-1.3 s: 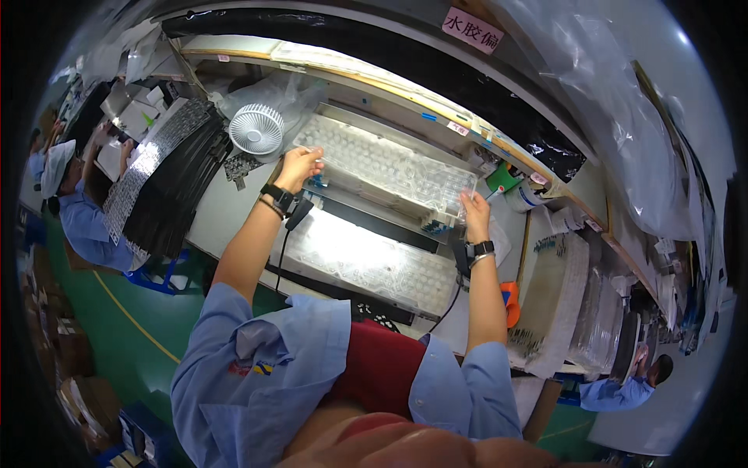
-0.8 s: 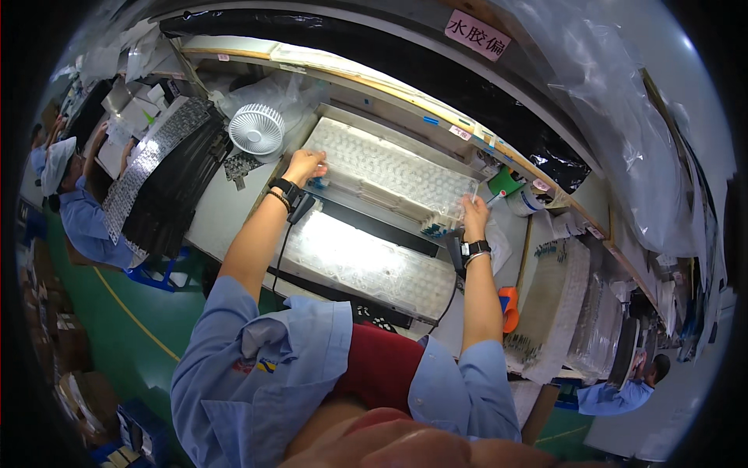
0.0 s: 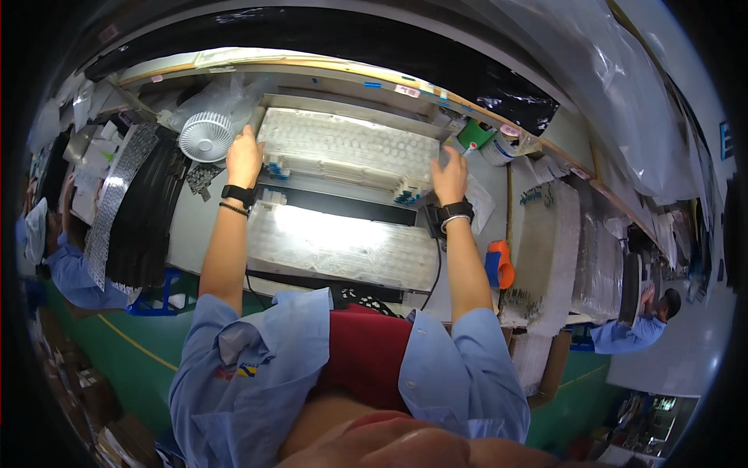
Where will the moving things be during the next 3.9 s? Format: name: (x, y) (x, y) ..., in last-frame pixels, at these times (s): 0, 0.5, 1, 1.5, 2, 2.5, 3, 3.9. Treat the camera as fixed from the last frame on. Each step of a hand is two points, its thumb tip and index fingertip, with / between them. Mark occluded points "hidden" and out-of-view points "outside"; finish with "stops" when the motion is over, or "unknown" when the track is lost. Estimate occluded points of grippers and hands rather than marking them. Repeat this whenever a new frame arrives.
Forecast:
translucent keyboard membrane sheet: (341, 245) (341, 245) (341, 245) (341, 245) (340, 247) (342, 245) (330, 224) (351, 208)
left hand: (266, 144)/(255, 134) (294, 207)/(297, 178) (300, 240)/(288, 214) (338, 254)/(342, 237) (236, 222)/(231, 211) (239, 214)/(240, 213) (222, 206)/(224, 205) (244, 203)/(248, 191)
right hand: (433, 163)/(445, 150) (400, 208)/(408, 177) (356, 260)/(361, 231) (339, 259)/(339, 232) (431, 262)/(445, 248) (440, 261)/(442, 248) (458, 229)/(459, 214) (490, 227)/(498, 211)

